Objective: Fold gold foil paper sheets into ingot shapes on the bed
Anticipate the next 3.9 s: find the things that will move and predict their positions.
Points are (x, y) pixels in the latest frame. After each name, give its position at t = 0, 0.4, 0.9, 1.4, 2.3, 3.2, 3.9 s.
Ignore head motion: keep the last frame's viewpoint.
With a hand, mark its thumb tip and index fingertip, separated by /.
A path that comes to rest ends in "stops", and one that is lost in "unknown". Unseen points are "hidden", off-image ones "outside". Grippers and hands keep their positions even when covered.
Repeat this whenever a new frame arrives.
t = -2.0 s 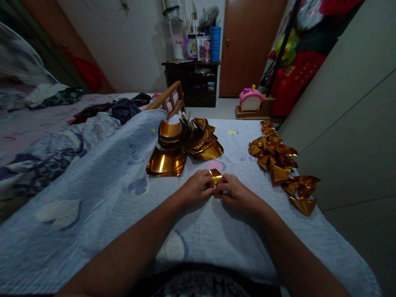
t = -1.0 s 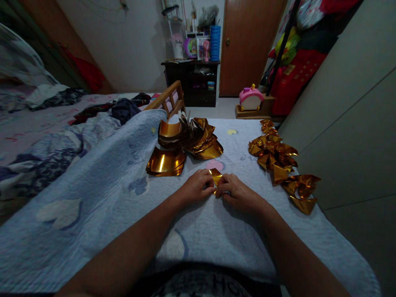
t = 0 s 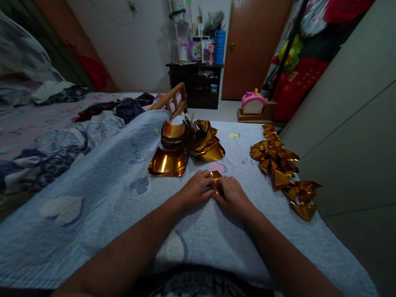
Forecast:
left hand: (214, 192)/(213, 192) (212, 191)/(213, 192) (213, 190)/(214, 192) (203, 179)/(207, 173) (209, 179)/(211, 179) (212, 183)/(212, 185) (212, 179)/(210, 183)
right hand: (215, 192)/(216, 190) (214, 191)/(214, 188) (219, 193)/(215, 185) (222, 196)/(220, 191) (229, 188)/(223, 188) (226, 186)/(222, 187) (226, 180)/(224, 180)

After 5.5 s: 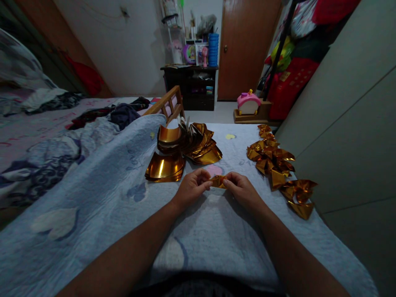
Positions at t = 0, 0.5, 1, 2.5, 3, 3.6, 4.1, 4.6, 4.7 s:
folded gold foil paper ingot: (217, 181) (219, 182) (219, 183) (217, 188) (212, 189) (214, 189) stops
left hand: (214, 183)/(209, 181) (209, 173)/(215, 177) (217, 187)/(216, 184) (208, 190)/(214, 190) (209, 189)/(213, 190) (211, 192)/(212, 190) (208, 192)/(213, 190) stops
right hand: (223, 181)/(223, 185) (224, 180)/(227, 185) (223, 181)/(225, 186) (225, 187)/(224, 188) (217, 186)/(217, 189) (213, 187)/(219, 184) (224, 186)/(228, 175) (229, 187)/(231, 178) (229, 186)/(230, 178)

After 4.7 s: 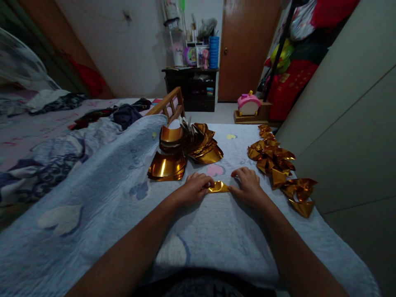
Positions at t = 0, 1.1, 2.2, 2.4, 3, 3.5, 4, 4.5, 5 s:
left hand: (207, 191)/(214, 188) (213, 191)/(211, 186) (213, 189)/(212, 190) (213, 187)/(210, 190) (213, 185)/(213, 185) stops
right hand: (230, 185)/(231, 177) (223, 188)/(224, 184) (225, 184)/(224, 187) (225, 182)/(226, 186) (226, 181)/(227, 185) (221, 185)/(224, 190) (221, 184)/(221, 191) (220, 186)/(221, 193) (219, 188)/(220, 193)

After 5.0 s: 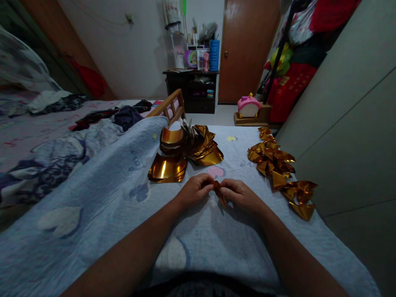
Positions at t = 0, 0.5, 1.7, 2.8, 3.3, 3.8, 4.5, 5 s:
folded gold foil paper ingot: (218, 190) (219, 190) (219, 188) (216, 182) (215, 181) (214, 180) (215, 183) (217, 184)
left hand: (214, 186)/(216, 187) (214, 186)/(216, 187) (214, 187)/(216, 183) (211, 182)/(212, 179) (213, 182)/(214, 181) (214, 182)/(217, 179) (214, 186)/(217, 181) (216, 184)/(219, 185)
right hand: (219, 190)/(220, 196) (220, 187)/(220, 195) (222, 189)/(221, 192) (221, 190)/(218, 178) (223, 188)/(218, 184) (223, 183)/(219, 182) (224, 186)/(220, 187) (223, 187)/(221, 188)

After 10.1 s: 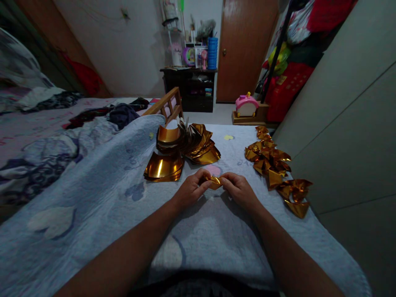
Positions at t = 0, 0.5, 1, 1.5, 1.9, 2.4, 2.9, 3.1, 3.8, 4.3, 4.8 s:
folded gold foil paper ingot: (213, 182) (214, 181) (215, 181) (216, 181) (215, 184) (215, 183) (214, 181) (213, 182) (230, 160) (245, 155) (282, 151)
left hand: (212, 182)/(211, 181) (210, 187)/(211, 179) (211, 184)/(210, 181) (211, 182)/(211, 182) (209, 183)/(208, 183) (208, 182)/(205, 182) (208, 180)/(205, 181) (207, 178)/(206, 178) (206, 176)/(206, 171) (207, 178)/(207, 174) (207, 178)/(207, 175)
right hand: (220, 179)/(217, 183) (223, 182)/(222, 181) (223, 182)/(224, 182) (225, 182)/(225, 182) (225, 184)/(225, 183) (224, 183)/(225, 184) (222, 182)/(223, 183) (220, 185)/(221, 186) (235, 169)/(236, 169) (248, 164)/(247, 164) (281, 163)/(281, 163)

